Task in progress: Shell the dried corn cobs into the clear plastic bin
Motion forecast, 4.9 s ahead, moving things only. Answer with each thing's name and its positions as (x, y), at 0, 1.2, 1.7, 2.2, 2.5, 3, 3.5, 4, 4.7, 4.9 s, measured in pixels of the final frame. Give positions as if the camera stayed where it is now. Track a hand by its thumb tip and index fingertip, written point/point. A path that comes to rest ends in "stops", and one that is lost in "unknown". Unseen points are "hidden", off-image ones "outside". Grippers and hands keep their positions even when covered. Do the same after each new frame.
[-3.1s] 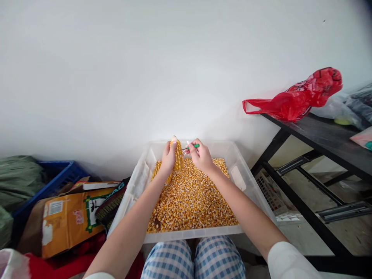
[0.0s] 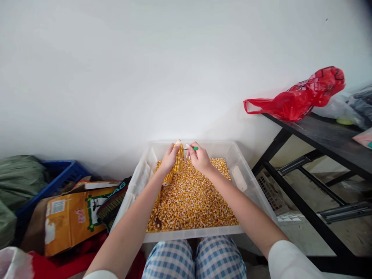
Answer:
right hand: (189, 148)/(187, 152) (195, 147)/(192, 151) (195, 146)/(192, 150) (195, 147)/(192, 150) (195, 146)/(193, 149) (195, 146)/(192, 150) (196, 145)/(192, 150) (198, 140)/(194, 147) (202, 138)/(197, 145) (199, 139)/(196, 145)

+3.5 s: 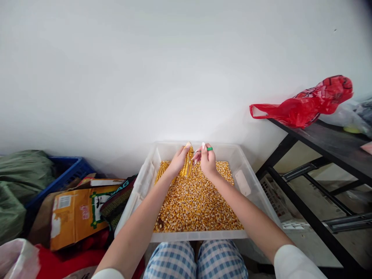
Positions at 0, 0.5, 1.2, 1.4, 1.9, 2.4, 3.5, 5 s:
left hand: (189, 146)/(190, 154) (190, 147)/(188, 154) (188, 147)/(188, 154) (189, 148)/(190, 155) (191, 152)/(189, 158) (188, 151)/(189, 155) (192, 154)/(191, 161) (195, 159)/(192, 165)
right hand: (203, 147)/(198, 152) (205, 142)/(200, 150) (209, 141)/(203, 147) (206, 142)/(202, 147) (203, 143)/(199, 151) (211, 139)/(205, 147) (204, 141)/(200, 149) (203, 142)/(200, 151)

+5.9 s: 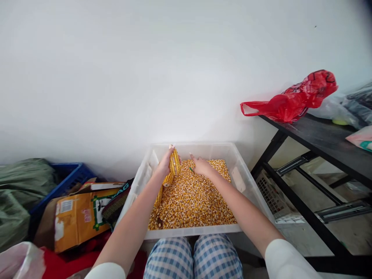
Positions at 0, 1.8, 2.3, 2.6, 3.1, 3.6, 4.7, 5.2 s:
dried yellow corn cob: (175, 161) (166, 187) (166, 185) (162, 186) (177, 183) (191, 159) (191, 166) (189, 160)
green-handled screwdriver: (192, 170) (185, 179) stops
left hand: (174, 147)/(178, 154) (160, 180)/(166, 179) (158, 178)/(167, 175) (155, 175)/(165, 175) (170, 167)/(181, 170) (185, 148)/(189, 153) (184, 154)/(189, 153) (180, 150)/(190, 154)
right hand: (193, 169)/(191, 157) outside (217, 268)/(216, 262) unknown

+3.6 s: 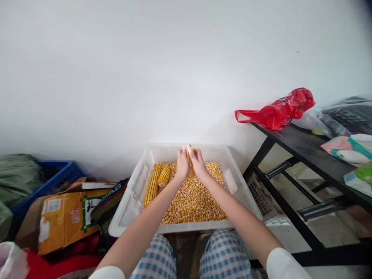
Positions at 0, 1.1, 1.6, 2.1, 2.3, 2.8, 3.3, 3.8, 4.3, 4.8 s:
dried yellow corn cob: (189, 160) (189, 167) (187, 161) (186, 164) (189, 162) (186, 162) (183, 162) (181, 163) stops
left hand: (184, 149)/(188, 154) (182, 155)/(187, 154) (179, 151)/(188, 155) (180, 151)/(187, 156) (185, 153)/(190, 157) (180, 150)/(185, 157) (176, 148)/(185, 154) (175, 149)/(182, 153) stops
right hand: (192, 152)/(191, 152) (190, 157)/(187, 156) (186, 160)/(186, 152) (189, 160)/(186, 154) (190, 165)/(188, 155) (188, 165)/(186, 161) (186, 163)/(181, 163) (182, 168)/(180, 161) stops

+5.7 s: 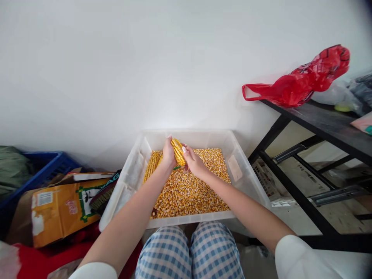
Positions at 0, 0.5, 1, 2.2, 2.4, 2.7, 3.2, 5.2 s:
dried yellow corn cob: (178, 153) (181, 155) (184, 156) (187, 155) (186, 155) (188, 158) (188, 156) (180, 153)
right hand: (184, 151)/(180, 149) (186, 149)/(182, 147) (186, 147)/(181, 148) (190, 143)/(181, 148) (185, 144)/(180, 145) (190, 142)/(182, 148) (190, 143)/(184, 148) (186, 156)/(183, 156)

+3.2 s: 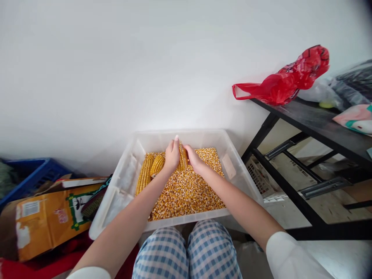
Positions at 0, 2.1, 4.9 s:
dried yellow corn cob: (182, 157) (174, 154) (178, 161)
left hand: (178, 138)/(179, 148) (162, 138)/(169, 144) (172, 142)/(177, 143)
right hand: (183, 144)/(177, 149) (180, 157)/(176, 157) (178, 149)/(172, 150)

